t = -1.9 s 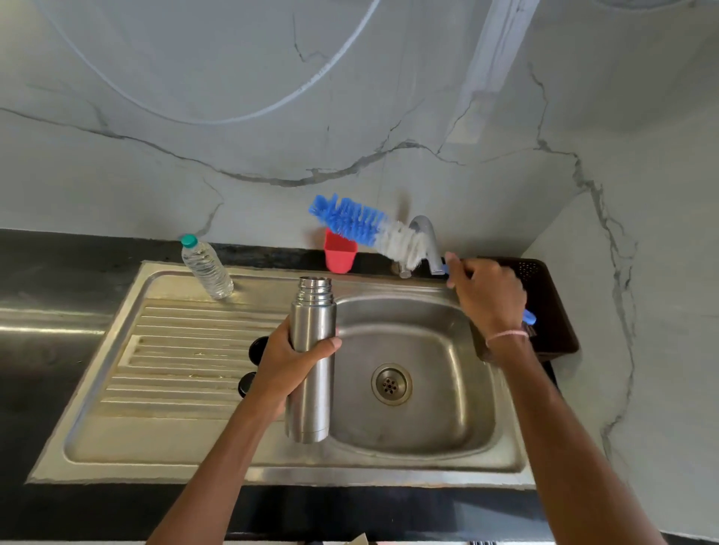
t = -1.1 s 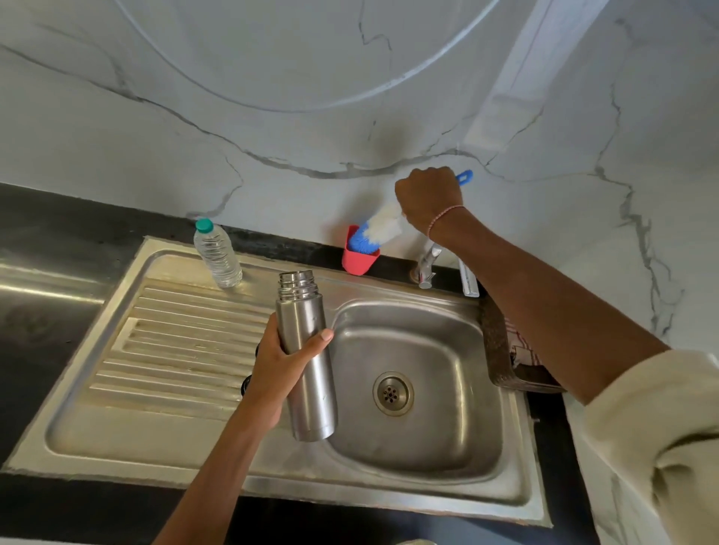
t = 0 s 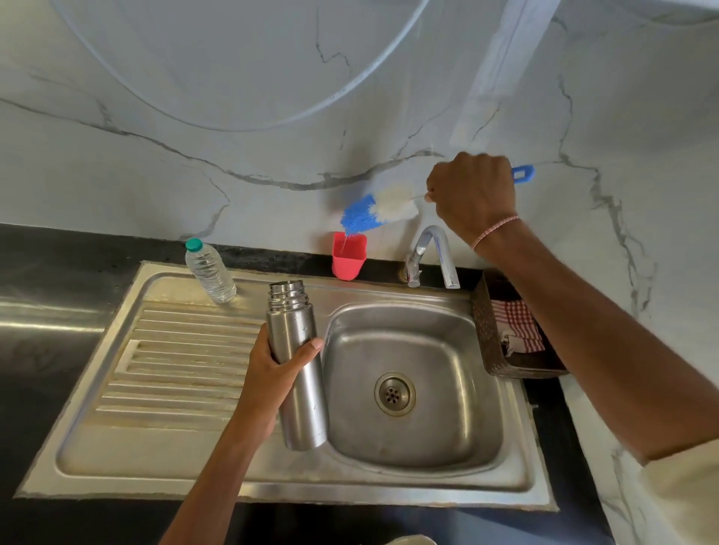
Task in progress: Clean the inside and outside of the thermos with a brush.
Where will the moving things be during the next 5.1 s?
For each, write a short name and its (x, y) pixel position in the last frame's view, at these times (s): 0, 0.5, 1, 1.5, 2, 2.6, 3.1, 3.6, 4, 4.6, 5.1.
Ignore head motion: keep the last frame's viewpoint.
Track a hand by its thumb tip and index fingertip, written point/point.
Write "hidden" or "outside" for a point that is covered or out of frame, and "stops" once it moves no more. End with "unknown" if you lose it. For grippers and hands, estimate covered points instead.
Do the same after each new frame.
stainless steel thermos: (297, 365) (301, 371) (328, 348) (363, 327) (372, 336) (374, 330) (372, 331) (346, 308) (359, 321) (367, 325) (380, 332)
blue and white bottle brush: (411, 202) (414, 249) (447, 301) (437, 319) (443, 302) (442, 303) (445, 320) (429, 372) (420, 353) (436, 321) (451, 303)
left hand: (323, 345)/(303, 326) (326, 346)/(304, 329) (330, 298)/(338, 315) (355, 287)/(376, 303) (358, 292)/(381, 309) (364, 291)/(385, 312) (358, 295)/(380, 308) (334, 286)/(372, 317) (344, 291)/(368, 320) (371, 288)/(385, 312) (370, 293)/(394, 320)
right hand: (446, 189)/(455, 196) (450, 276)/(454, 284) (472, 332)/(458, 353) (483, 335)/(487, 375) (491, 321)/(484, 356) (493, 323)/(485, 355) (502, 332)/(495, 370) (488, 372)/(490, 416) (477, 358)/(477, 401) (491, 338)/(484, 374) (504, 327)/(498, 361)

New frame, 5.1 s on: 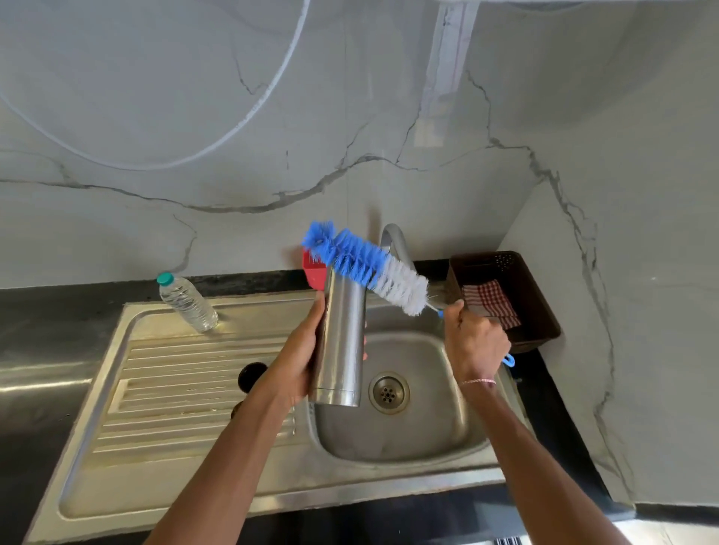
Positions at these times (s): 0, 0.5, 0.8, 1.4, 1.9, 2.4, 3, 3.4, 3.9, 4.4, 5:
stainless steel thermos: (342, 329) (331, 332) (338, 333) (341, 326) (330, 324) (311, 309) (312, 306) (348, 331) (338, 331) (323, 310) (320, 317)
blue and white bottle brush: (409, 292) (408, 326) (399, 327) (404, 290) (399, 319) (386, 385) (388, 381) (406, 293) (408, 307) (405, 368) (402, 389)
left hand: (324, 294)/(355, 317) (317, 293)/(345, 315) (322, 304)/(346, 315) (322, 288)/(355, 299) (319, 299)/(341, 314) (279, 336)/(288, 330) (315, 281)/(326, 306) (314, 297)/(359, 314) (321, 297)/(357, 321) (248, 373)/(291, 373) (275, 298)/(349, 305)
right hand: (461, 306)/(460, 339) (464, 327)/(463, 366) (453, 332)/(454, 372) (456, 304)/(451, 339) (452, 326)/(449, 361) (443, 379)/(448, 425) (446, 377)/(451, 424) (463, 302)/(460, 337) (467, 312)/(463, 351) (465, 362)/(466, 407) (464, 383)/(464, 428)

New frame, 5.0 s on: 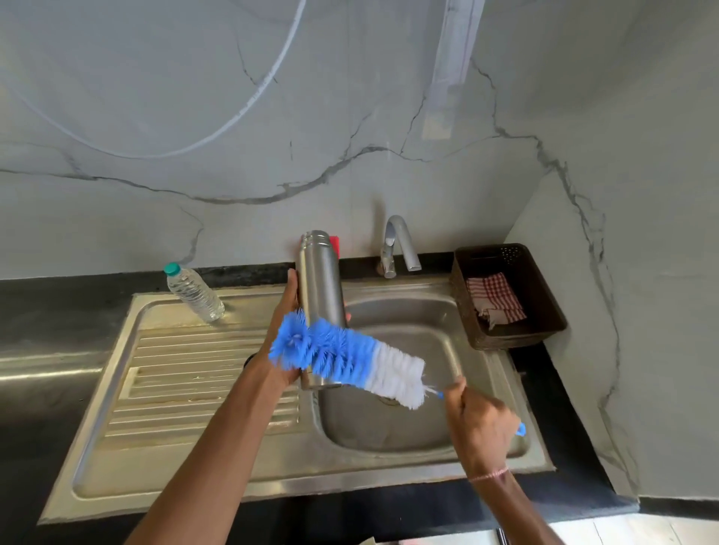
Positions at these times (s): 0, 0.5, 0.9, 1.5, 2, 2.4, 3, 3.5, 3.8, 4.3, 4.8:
stainless steel thermos: (321, 306) (331, 336) (340, 325) (333, 320) (310, 307) (330, 321) (339, 320) (328, 326) (331, 324) (337, 317) (288, 289)
blue and white bottle brush: (403, 379) (394, 336) (409, 291) (408, 301) (393, 379) (393, 294) (398, 287) (401, 321) (392, 318) (402, 278) (432, 372)
left hand: (278, 287)/(350, 293) (315, 285)/(342, 304) (317, 286)/(360, 316) (319, 277)/(358, 296) (285, 275)/(325, 305) (309, 278)/(346, 297) (314, 280)/(351, 294) (324, 287)/(345, 305) (313, 282)/(346, 299) (314, 279)/(355, 300) (264, 249)/(314, 278)
right hand: (465, 373)/(464, 417) (453, 338)/(449, 379) (468, 300)/(463, 336) (465, 303)/(464, 342) (448, 365)/(452, 407) (447, 304)/(444, 342) (454, 302)/(448, 339) (459, 324)/(457, 362) (449, 323)/(449, 364) (457, 290)/(450, 327) (479, 358)/(491, 402)

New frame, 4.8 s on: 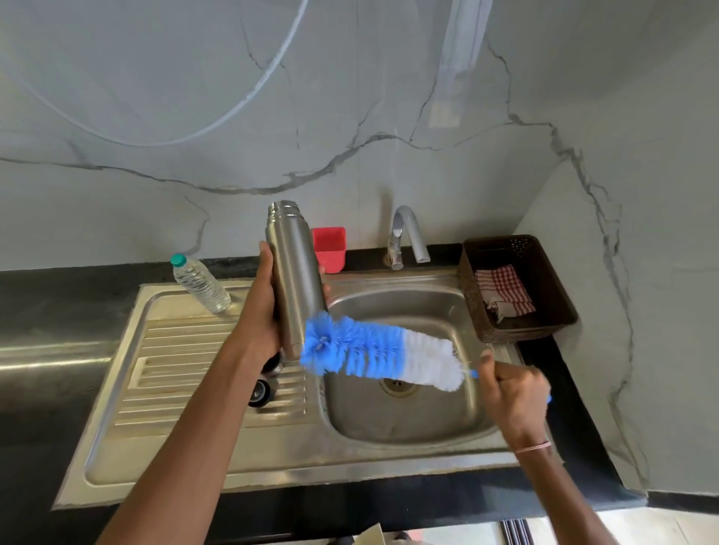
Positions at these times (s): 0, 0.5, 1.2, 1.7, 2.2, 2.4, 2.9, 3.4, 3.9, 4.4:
stainless steel thermos: (295, 281) (289, 262) (319, 266) (321, 271) (308, 271) (323, 273) (309, 274) (310, 274) (323, 279) (326, 282)
blue and white bottle brush: (440, 365) (464, 343) (428, 331) (430, 336) (443, 333) (421, 342) (440, 334) (439, 332) (419, 339) (417, 346)
left hand: (271, 240)/(321, 269) (286, 228)/(306, 246) (336, 244)/(334, 248) (343, 249)/(330, 249) (324, 251)/(314, 252) (343, 257)/(331, 253) (326, 255)/(316, 254) (328, 252)/(318, 253) (340, 259)/(330, 258) (341, 265)/(332, 261)
right hand: (489, 351)/(500, 396) (516, 310)/(528, 344) (489, 309)/(501, 339) (489, 314)/(501, 341) (500, 311)/(510, 340) (479, 314)/(494, 344) (496, 313)/(508, 341) (496, 312)/(509, 342) (477, 314)/(492, 342) (474, 321)/(490, 351)

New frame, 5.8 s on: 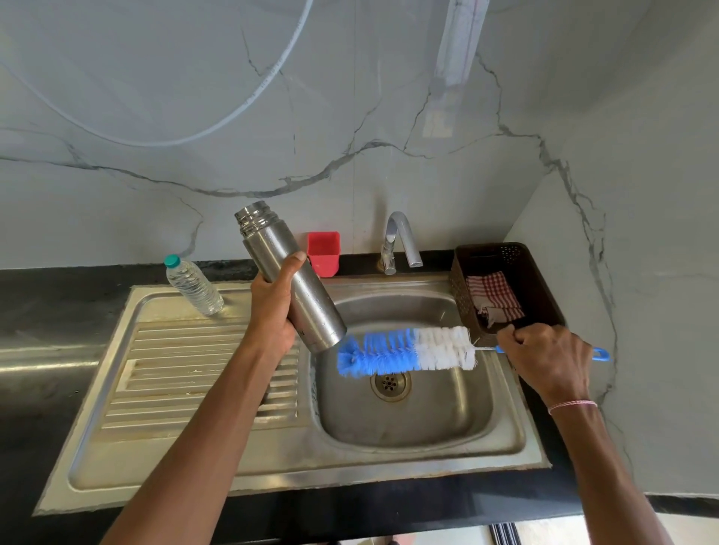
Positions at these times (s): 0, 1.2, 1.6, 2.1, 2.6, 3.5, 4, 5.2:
stainless steel thermos: (292, 278) (304, 284) (298, 287) (317, 312) (302, 321) (282, 309) (277, 308) (341, 330)
blue and white bottle brush: (457, 348) (424, 347) (458, 335) (443, 273) (408, 264) (355, 200) (338, 209) (340, 212)
left hand: (307, 257)/(300, 258) (319, 266)/(308, 265) (313, 268)/(305, 267) (342, 299)/(328, 290) (326, 309)/(314, 294) (306, 302)/(291, 285) (302, 301)/(286, 284) (312, 316)/(332, 319)
right hand: (509, 331)/(528, 363) (476, 323)/(493, 351) (515, 329)/(529, 363) (480, 285)/(472, 325) (436, 285)/(429, 303) (372, 180)/(371, 179) (344, 184)/(343, 188) (325, 348)/(339, 299)

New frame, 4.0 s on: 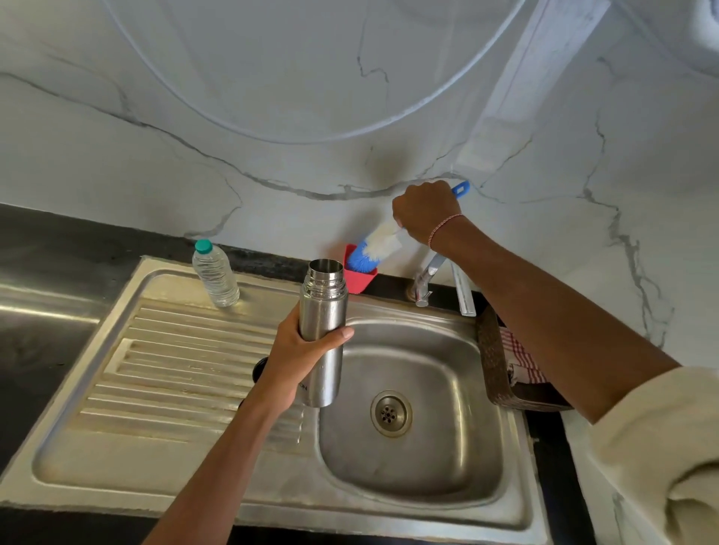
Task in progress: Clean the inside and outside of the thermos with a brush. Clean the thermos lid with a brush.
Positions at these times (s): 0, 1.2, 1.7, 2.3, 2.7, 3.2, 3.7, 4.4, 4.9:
stainless steel thermos: (322, 334) (383, 371) (422, 410) (427, 376) (424, 347) (407, 395) (321, 371) (182, 342) (183, 350)
left hand: (352, 333)/(335, 308) (363, 355)/(373, 355) (308, 463)/(294, 415) (308, 459)/(294, 412) (308, 458)/(293, 413) (313, 452)/(301, 407) (294, 374)/(285, 319) (195, 391)/(179, 355) (200, 391)/(188, 368)
right hand: (416, 212)/(412, 216) (364, 389)/(386, 336) (398, 431)/(398, 377) (414, 380)/(407, 365) (410, 370)/(412, 355) (392, 415)/(392, 377) (285, 346)/(296, 354) (174, 386)/(186, 336) (174, 393)/(182, 334)

